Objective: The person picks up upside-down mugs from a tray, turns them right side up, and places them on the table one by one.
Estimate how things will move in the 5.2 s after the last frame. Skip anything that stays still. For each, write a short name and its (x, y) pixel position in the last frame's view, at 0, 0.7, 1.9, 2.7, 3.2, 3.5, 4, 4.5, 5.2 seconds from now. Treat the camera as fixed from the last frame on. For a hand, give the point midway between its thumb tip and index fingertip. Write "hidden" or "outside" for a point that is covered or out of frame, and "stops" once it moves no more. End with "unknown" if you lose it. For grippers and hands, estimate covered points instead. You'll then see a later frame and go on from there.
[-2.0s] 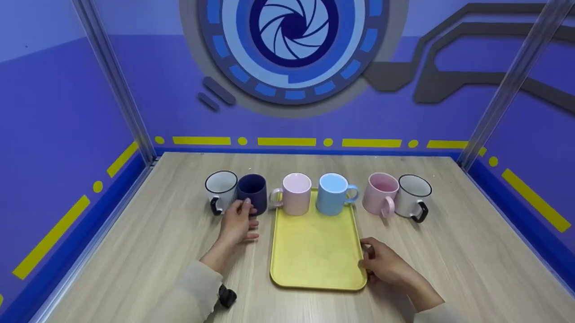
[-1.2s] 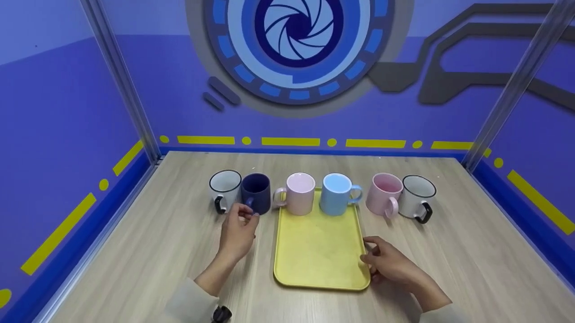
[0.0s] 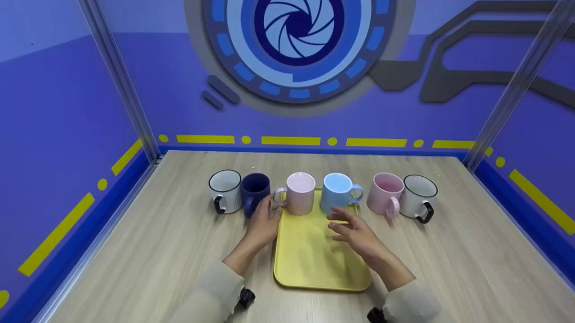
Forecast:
light pink mug: (301, 194) (301, 194) (302, 198) (307, 203) (315, 218) (321, 223) (325, 222) stops
left hand: (280, 204) (283, 203) (295, 210) (295, 214) (297, 225) stops
right hand: (334, 219) (317, 209) (318, 210) (322, 211) (321, 221) (324, 226) (328, 224) (326, 225) (325, 228)

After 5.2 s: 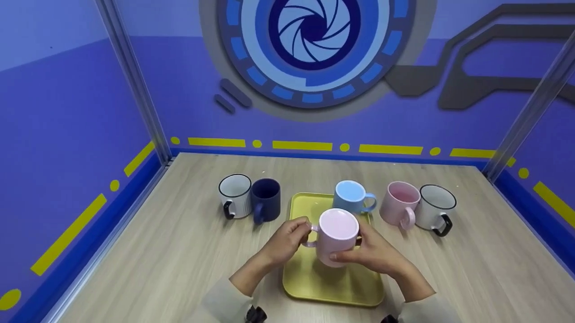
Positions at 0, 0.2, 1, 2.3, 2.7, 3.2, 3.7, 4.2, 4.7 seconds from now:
left hand: (311, 235) (313, 233) (318, 239) (325, 243) (323, 243) (322, 241) stops
right hand: (337, 238) (337, 237) (342, 232) (351, 217) (354, 218) (351, 224) (350, 234) (352, 242) (353, 243)

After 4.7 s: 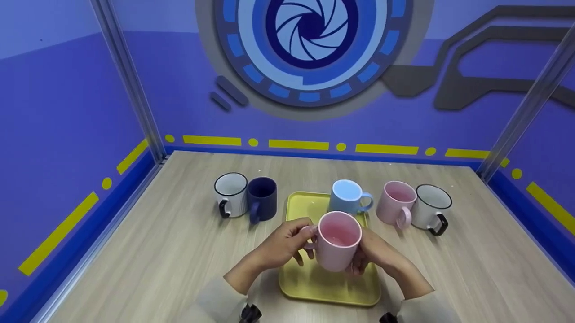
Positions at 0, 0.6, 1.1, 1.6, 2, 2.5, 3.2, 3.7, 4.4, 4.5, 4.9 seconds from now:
light pink mug: (338, 241) (338, 241) (331, 236) (316, 234) (294, 232) (274, 239) (231, 226) stops
left hand: (319, 237) (319, 238) (312, 235) (297, 236) (277, 236) (257, 245) (224, 244) (226, 242) (231, 242) stops
right hand: (349, 243) (350, 242) (362, 242) (375, 263) stops

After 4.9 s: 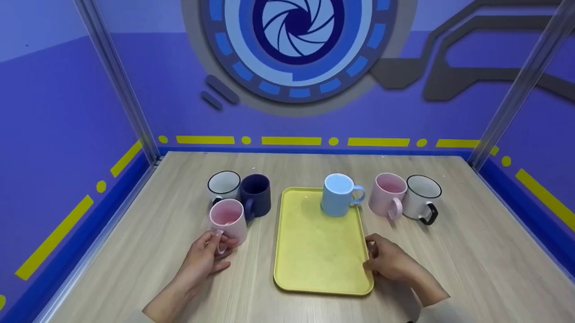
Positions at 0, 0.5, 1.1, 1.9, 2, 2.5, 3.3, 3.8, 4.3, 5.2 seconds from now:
light blue mug: (337, 195) (337, 195) (337, 195) (337, 195) (337, 195) (337, 195) (336, 195) (336, 195) (333, 200) (321, 221)
left hand: (226, 239) (222, 236) (245, 245) (305, 240) (310, 234) (324, 212) (334, 197) (337, 197) (334, 201) (321, 223)
right hand: (367, 256) (367, 256) (364, 252) (373, 233) (373, 228) (368, 208) (362, 198) (362, 199) (359, 203) (350, 220)

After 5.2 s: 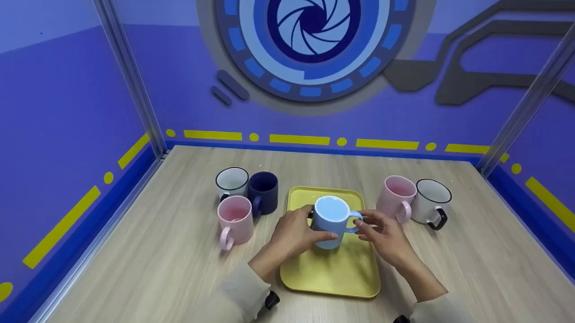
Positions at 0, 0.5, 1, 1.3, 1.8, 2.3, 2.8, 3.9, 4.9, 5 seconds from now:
left hand: (330, 224) (330, 230) (329, 228) (329, 230) (331, 230) (334, 232) (335, 234) (332, 226) (330, 217) (329, 212)
right hand: (359, 222) (359, 226) (356, 224) (355, 224) (358, 222) (361, 219) (359, 220) (356, 243) stops

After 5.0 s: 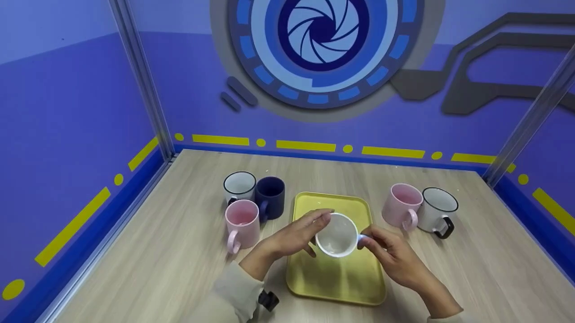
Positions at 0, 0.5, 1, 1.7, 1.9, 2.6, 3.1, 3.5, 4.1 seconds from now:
light blue mug: (337, 235) (337, 233) (336, 234) (336, 236) (338, 235) (347, 235) (365, 237) (400, 237) (434, 242)
left hand: (337, 218) (342, 237) (343, 234) (340, 243) (334, 243) (299, 245) (293, 260) stops
right hand: (363, 247) (364, 238) (361, 234) (359, 238) (361, 237) (370, 239) (387, 241) (421, 249) (451, 257)

